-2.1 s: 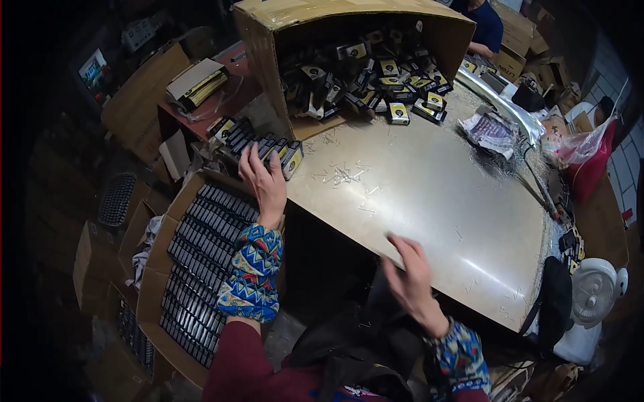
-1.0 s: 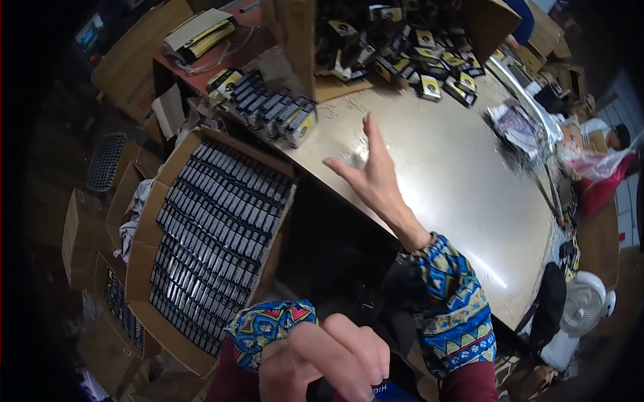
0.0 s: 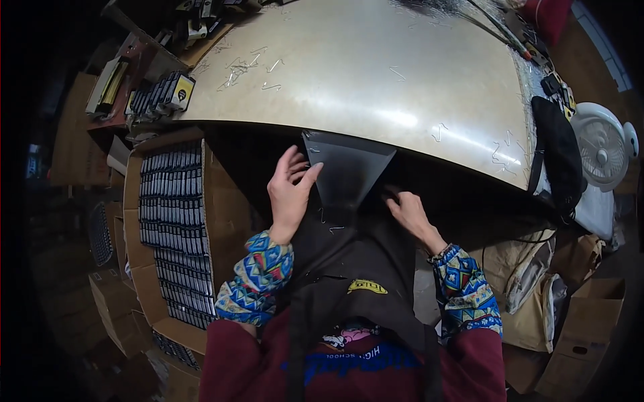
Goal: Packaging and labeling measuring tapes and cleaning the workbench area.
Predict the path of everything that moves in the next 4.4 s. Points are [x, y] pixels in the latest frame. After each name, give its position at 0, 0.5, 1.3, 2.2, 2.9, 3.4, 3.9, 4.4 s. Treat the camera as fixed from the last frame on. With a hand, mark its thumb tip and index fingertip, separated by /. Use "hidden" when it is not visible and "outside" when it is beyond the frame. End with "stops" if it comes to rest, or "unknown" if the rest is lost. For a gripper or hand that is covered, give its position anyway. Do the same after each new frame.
hand rake with red-tipped handle: [497, 31] [497, 31] [497, 31] [497, 31] [503, 6] [490, 17] [488, 17] [473, 13]
crumpled printed paper: hidden hidden hidden outside outside outside [377, 9] outside
bunch of metal paper clips: [437, 9] [437, 9] [437, 9] [437, 9] outside [415, 58] [411, 46] [364, 10]
left hand: [310, 165]/[293, 148] [328, 231]/[327, 211] [346, 224]/[348, 221] [416, 12]/outside outside [400, 36]/[394, 28] [376, 44]/[387, 22] outside
right hand: [388, 200]/[390, 195] [391, 183]/[397, 170] [355, 228]/[355, 220] [498, 38]/[489, 44] outside outside outside outside

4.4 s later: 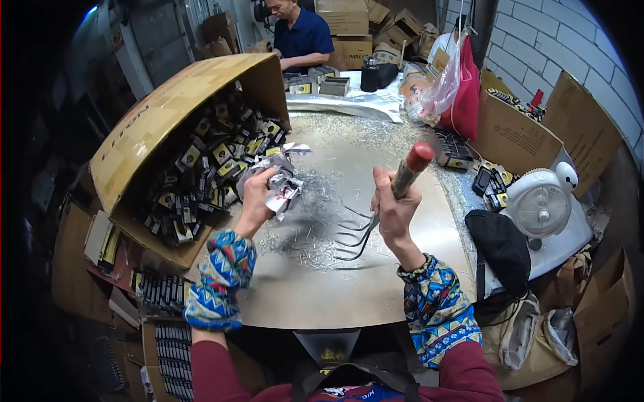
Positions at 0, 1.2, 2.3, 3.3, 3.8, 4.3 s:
hand rake with red-tipped handle: [392, 196] [391, 119] [431, 111] [430, 121] [413, 120] [409, 130]
crumpled printed paper: [276, 183] [285, 129] [327, 122] [338, 127] [335, 136] [324, 122]
bunch of metal paper clips: [310, 196] [306, 152] [336, 217] stops
left hand: [285, 188]/[285, 174] [252, 127]/[268, 124] [289, 123]/[296, 112] [296, 128]/[294, 111] [311, 141]/[310, 123] [316, 139]/[320, 119]
right hand: [376, 171]/[377, 181] [388, 81]/[384, 100] [447, 57]/[444, 75] [457, 80]/[447, 96] [409, 71]/[407, 90] [416, 95]/[416, 103]

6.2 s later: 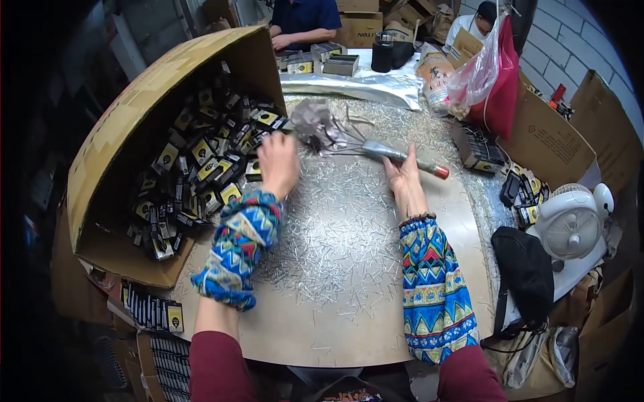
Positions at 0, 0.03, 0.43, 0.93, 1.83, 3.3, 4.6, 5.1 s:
hand rake with red-tipped handle: [389, 155] [390, 155] [388, 159] [388, 159] [363, 164] [388, 169] stops
crumpled printed paper: [316, 125] [316, 125] [316, 125] [316, 125] [310, 141] [331, 132] stops
small black and yellow box: hidden hidden hidden hidden hidden [182, 268] [296, 388] [325, 386]
left hand: [294, 159]/[294, 146] [299, 163]/[300, 150] [308, 186]/[299, 176] [302, 193]/[299, 180] [334, 193]/[320, 173] [168, 265]/[162, 265] [281, 381]/[285, 374] [323, 380]/[323, 371]
right hand: [414, 141]/[396, 145] [416, 142]/[399, 146] [393, 158]/[386, 160] [352, 167]/[348, 155] [360, 166]/[352, 151] [340, 288]/[326, 277] [346, 288]/[345, 261] [307, 309]/[299, 285]

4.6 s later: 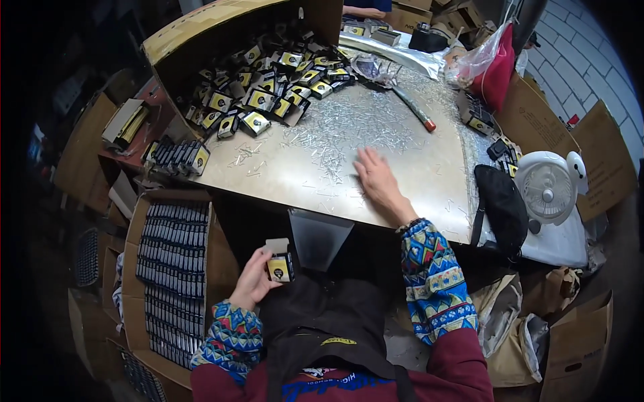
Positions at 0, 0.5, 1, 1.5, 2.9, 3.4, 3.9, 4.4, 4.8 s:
small black and yellow box: [279, 265] [303, 280] [312, 290] [310, 284] [311, 245] [317, 249] [326, 244] [295, 171] [278, 162]
left hand: [268, 251]/[273, 247] [304, 271]/[306, 264] [312, 275]/[314, 269] [318, 291]/[304, 269] [325, 256]/[302, 219] [326, 256]/[310, 230] [337, 254]/[323, 224] [289, 171]/[283, 159] [257, 126]/[244, 130]
right hand: [355, 166]/[359, 149] [321, 172]/[320, 154] [316, 236]/[306, 215] [317, 286]/[308, 275] [328, 244]/[328, 231] [323, 246]/[324, 236] [340, 241]/[337, 230] [343, 194]/[345, 177] [333, 148]/[332, 136]

